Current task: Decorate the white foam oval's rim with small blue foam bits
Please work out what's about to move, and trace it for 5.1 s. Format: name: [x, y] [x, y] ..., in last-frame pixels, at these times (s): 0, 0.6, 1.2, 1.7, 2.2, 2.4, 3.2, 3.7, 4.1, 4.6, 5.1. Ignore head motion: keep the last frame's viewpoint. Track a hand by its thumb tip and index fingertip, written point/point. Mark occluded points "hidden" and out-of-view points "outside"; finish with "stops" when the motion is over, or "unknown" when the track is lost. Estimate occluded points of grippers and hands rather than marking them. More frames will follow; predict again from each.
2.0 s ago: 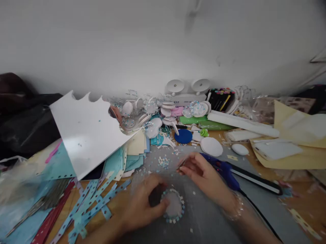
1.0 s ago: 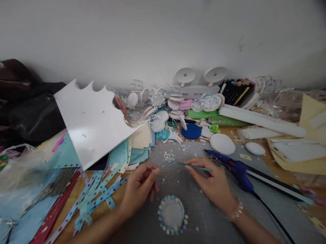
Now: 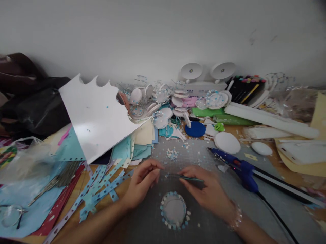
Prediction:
teal tweezers: [187, 178] [193, 174] [189, 177] [190, 177] [190, 177] [196, 171] [193, 177] [201, 173] [200, 181] [198, 183] [198, 176]
small blue foam bit: hidden hidden hidden hidden hidden hidden [169, 179] [175, 169] [168, 174] [169, 177] [172, 174]
left hand: [160, 169]/[163, 169] [159, 167]/[161, 172] [157, 166]/[160, 172] [157, 166]/[161, 171] [156, 166]/[161, 170] [159, 167]/[162, 169] [167, 181]/[169, 179] [164, 169]/[163, 174] [165, 168]/[165, 173] [167, 173]/[165, 179] [164, 169]/[167, 174]
right hand: [183, 179]/[181, 179] [186, 174]/[186, 175] [182, 176]/[183, 179] [185, 177]/[186, 178] [183, 176]/[183, 179] [187, 171]/[195, 176] [187, 176]/[194, 179] [193, 173]/[198, 176] [190, 181]/[197, 184] [189, 184]/[195, 188] [193, 176]/[197, 178]

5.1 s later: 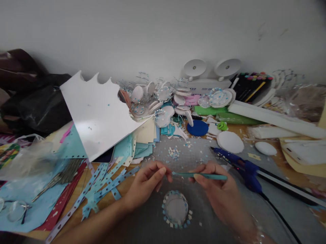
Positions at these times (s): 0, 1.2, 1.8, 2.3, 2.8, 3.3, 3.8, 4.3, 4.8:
teal tweezers: [201, 176] [238, 204] [170, 227] [170, 221] [158, 207] [158, 209] [160, 209] [163, 206] [163, 208]
blue hot glue gun: [242, 165] [242, 165] [242, 165] [242, 165] [242, 165] [252, 156] [216, 170] [215, 177] [216, 177]
small blue foam bit: [174, 174] [194, 179] hidden hidden [162, 171] [164, 176] [168, 181] [173, 179] [174, 182]
left hand: [166, 168]/[169, 173] [169, 174]/[161, 184] [173, 195]/[171, 204] [173, 194]/[157, 211] [168, 185]/[161, 204] [169, 186]/[160, 202] [172, 190]/[155, 202] [173, 195]/[155, 204] [172, 199]/[153, 204]
right hand: [196, 175]/[199, 178] [221, 197]/[232, 209] [179, 232]/[166, 228] [180, 212]/[169, 218] unknown

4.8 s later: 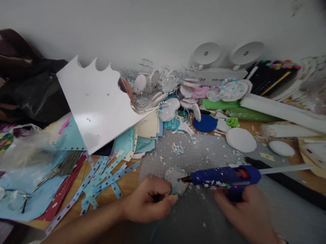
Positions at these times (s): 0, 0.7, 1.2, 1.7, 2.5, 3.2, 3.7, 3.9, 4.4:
white foam oval with blue and white trimmed rim: [176, 181] [176, 181] [176, 181] [176, 181] [176, 181] [178, 182] [180, 199] stops
teal tweezers: [165, 209] [165, 210] [164, 209] [165, 214] [170, 215] [236, 181] [235, 186] [232, 188] [230, 189]
blue hot glue gun: [225, 178] [227, 180] [269, 161] [253, 163] stops
small blue foam bit: [178, 181] [178, 180] [174, 179] [170, 176] [184, 174] [197, 172] [197, 186] [195, 190] [194, 193]
left hand: [175, 199]/[155, 204] [175, 200]/[155, 204] [175, 194]/[155, 202] [178, 193]/[161, 210] [176, 188]/[154, 206] [184, 201]/[186, 170] [184, 218]/[188, 178] [183, 224]/[190, 182] [183, 223]/[190, 184]
right hand: [215, 185]/[220, 191] [215, 183]/[222, 193] [256, 169]/[263, 166] unknown

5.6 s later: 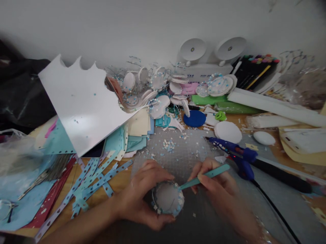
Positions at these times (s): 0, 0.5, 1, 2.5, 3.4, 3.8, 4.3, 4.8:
white foam oval with blue and white trimmed rim: [168, 198] [167, 197] [169, 193] [174, 200] stops
teal tweezers: [205, 177] [205, 177] [215, 158] [203, 169] [202, 188] [206, 178] [204, 182] [201, 182]
small blue foam bit: hidden hidden hidden hidden [166, 177] [175, 174] [171, 176] [169, 179]
left hand: [173, 223]/[178, 181] [174, 221]/[177, 181] [175, 218]/[175, 174] [158, 175]/[164, 170] [163, 177]/[167, 179] [163, 175]/[166, 178] [166, 178]/[167, 182] [167, 179]/[169, 183]
right hand: [200, 174]/[202, 182] [199, 174]/[201, 181] [206, 156]/[208, 156] [191, 166]/[194, 168] [191, 188]/[198, 190] [199, 177]/[204, 177] [193, 181]/[200, 182] [192, 181]/[200, 184]

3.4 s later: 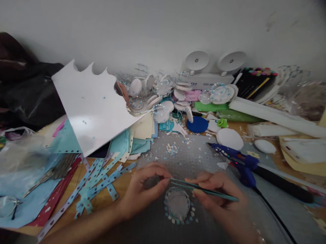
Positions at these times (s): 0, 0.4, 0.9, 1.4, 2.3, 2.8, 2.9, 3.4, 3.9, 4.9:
teal tweezers: [206, 190] [210, 181] [209, 185] [206, 185] [213, 181] [182, 187] [176, 188] [149, 193] [149, 195] [155, 205]
blue hot glue gun: [239, 159] [239, 159] [239, 159] [239, 159] [239, 159] [239, 159] [239, 159] [239, 159] [251, 151] [214, 175]
small blue foam bit: [171, 180] [180, 176] [176, 178] [174, 181] [180, 165] [170, 163] [168, 162] [159, 160] [164, 164] [172, 177]
left hand: [168, 179]/[172, 181] [169, 178]/[171, 181] [171, 180]/[172, 185] [172, 181]/[174, 186] [171, 181]/[175, 189] [164, 174]/[159, 191] [163, 172]/[157, 189] [158, 171]/[155, 189] [162, 176]/[152, 193] [169, 189]/[152, 198]
right hand: [195, 190]/[203, 192] [204, 180]/[209, 181] [197, 184]/[204, 185] [197, 184]/[204, 187] [200, 177]/[203, 181] [165, 197]/[158, 196] [164, 197]/[156, 193] [250, 190]/[258, 184] [233, 161]/[240, 164] [206, 182]/[213, 193]

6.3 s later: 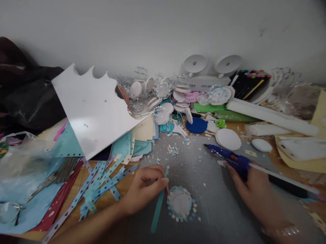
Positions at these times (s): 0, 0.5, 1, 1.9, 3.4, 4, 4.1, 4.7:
white foam oval with blue and white trimmed rim: [180, 203] [180, 203] [180, 203] [183, 210] [176, 201] stops
teal tweezers: [160, 200] [161, 199] [159, 196] [224, 164] [210, 173] [208, 173] [210, 174] [213, 177]
small blue foam bit: [168, 167] [165, 163] [175, 166] [196, 172] [186, 184] hidden hidden hidden
left hand: [170, 179]/[168, 198] [166, 176]/[169, 193] [161, 172]/[163, 180] [178, 199]/[182, 201] [170, 184]/[174, 190] [168, 184]/[173, 190] stops
right hand: [228, 166]/[231, 162] [257, 216]/[248, 195] [160, 188]/[158, 187] [215, 165]/[218, 163] [203, 174]/[205, 171] [201, 176]/[202, 173] [202, 176]/[203, 174] [203, 180]/[205, 177]

